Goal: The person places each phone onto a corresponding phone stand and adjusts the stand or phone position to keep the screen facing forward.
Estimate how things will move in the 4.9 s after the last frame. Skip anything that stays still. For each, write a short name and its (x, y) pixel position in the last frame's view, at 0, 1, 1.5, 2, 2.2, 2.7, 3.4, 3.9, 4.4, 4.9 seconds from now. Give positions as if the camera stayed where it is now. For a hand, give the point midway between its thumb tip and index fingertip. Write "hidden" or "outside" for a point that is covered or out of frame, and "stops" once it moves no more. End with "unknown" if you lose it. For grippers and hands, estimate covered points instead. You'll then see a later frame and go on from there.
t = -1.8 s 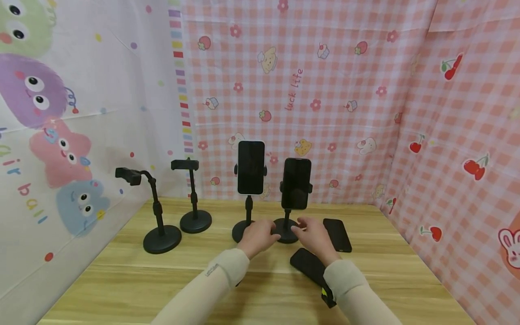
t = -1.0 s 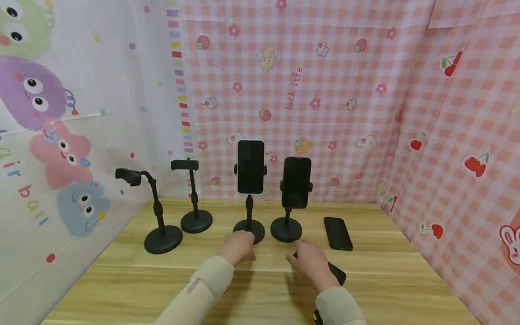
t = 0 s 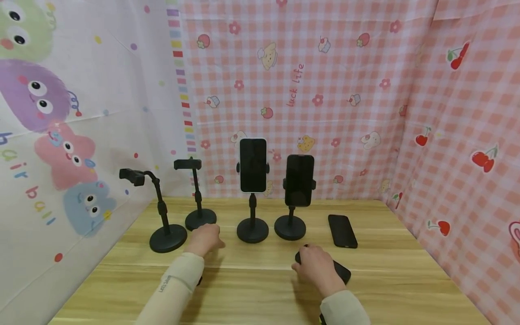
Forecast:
black phone stand with round base: (197, 197) (197, 197) (197, 197) (198, 195) (198, 195) (198, 195) (201, 199) (206, 207) (214, 215) (225, 222)
left hand: (222, 239) (207, 218) (204, 208) (204, 197) (204, 194) (202, 186) (202, 184) (207, 191) (216, 199) (225, 206)
right hand: (294, 255) (294, 261) (294, 263) (296, 264) stops

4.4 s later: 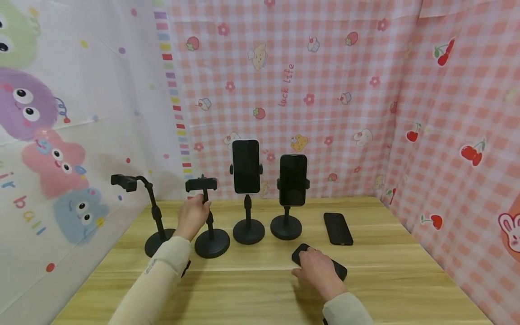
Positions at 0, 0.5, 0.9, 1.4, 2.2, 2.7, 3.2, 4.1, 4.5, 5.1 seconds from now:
black phone stand with round base: (209, 218) (219, 225) (225, 229) (230, 231) (236, 233) (242, 234) (250, 235) (269, 233) stops
left hand: (210, 201) (219, 208) (225, 211) (230, 214) (237, 215) (243, 216) (251, 216) (270, 214) (275, 214) (275, 209)
right hand: (294, 262) (295, 261) (296, 261) (297, 261) (301, 260) (304, 259) (307, 258) (310, 258) (314, 259) (316, 260)

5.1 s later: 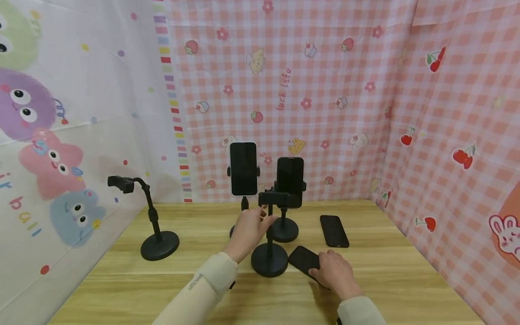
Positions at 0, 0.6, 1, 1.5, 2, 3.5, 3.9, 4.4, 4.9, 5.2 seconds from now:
left hand: (272, 211) (271, 197) (274, 198) (274, 197) (275, 197) (273, 191) stops

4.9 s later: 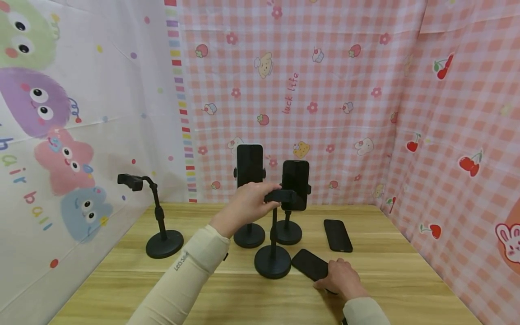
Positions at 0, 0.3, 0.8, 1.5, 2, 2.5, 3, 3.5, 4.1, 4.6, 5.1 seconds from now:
black smartphone: (317, 271) (317, 271) (318, 271) (320, 272) (320, 272) (321, 268) (323, 261) (328, 245) (331, 226) (330, 216) (326, 208)
right hand: (317, 272) (319, 274) (320, 274) (321, 276) (321, 276) (321, 273) (323, 270) (326, 257) (327, 240) (327, 230) (322, 221)

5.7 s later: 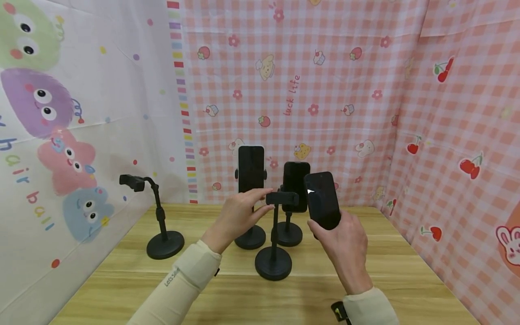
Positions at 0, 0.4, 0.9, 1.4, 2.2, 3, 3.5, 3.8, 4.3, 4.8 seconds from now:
black smartphone: (323, 203) (317, 197) (302, 196) (290, 199) (284, 201) (288, 199) stops
right hand: (317, 217) (312, 210) (298, 209) (288, 209) (283, 212) stops

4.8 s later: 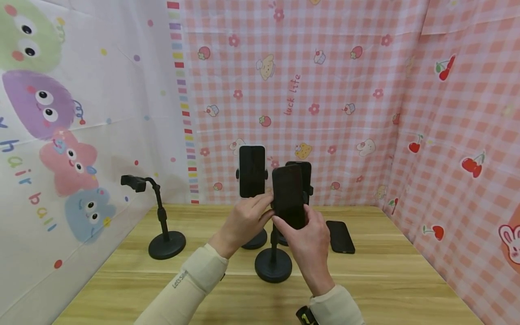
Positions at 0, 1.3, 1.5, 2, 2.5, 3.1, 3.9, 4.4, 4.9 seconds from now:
black smartphone: (289, 199) (287, 197) (288, 197) (288, 197) (287, 197) (279, 196) (277, 194) stops
left hand: (274, 203) (271, 202) (270, 202) (277, 198) (275, 200) (268, 194) (265, 193) stops
right hand: (285, 209) (285, 208) (285, 208) (285, 208) (288, 197) (288, 189) (284, 190) stops

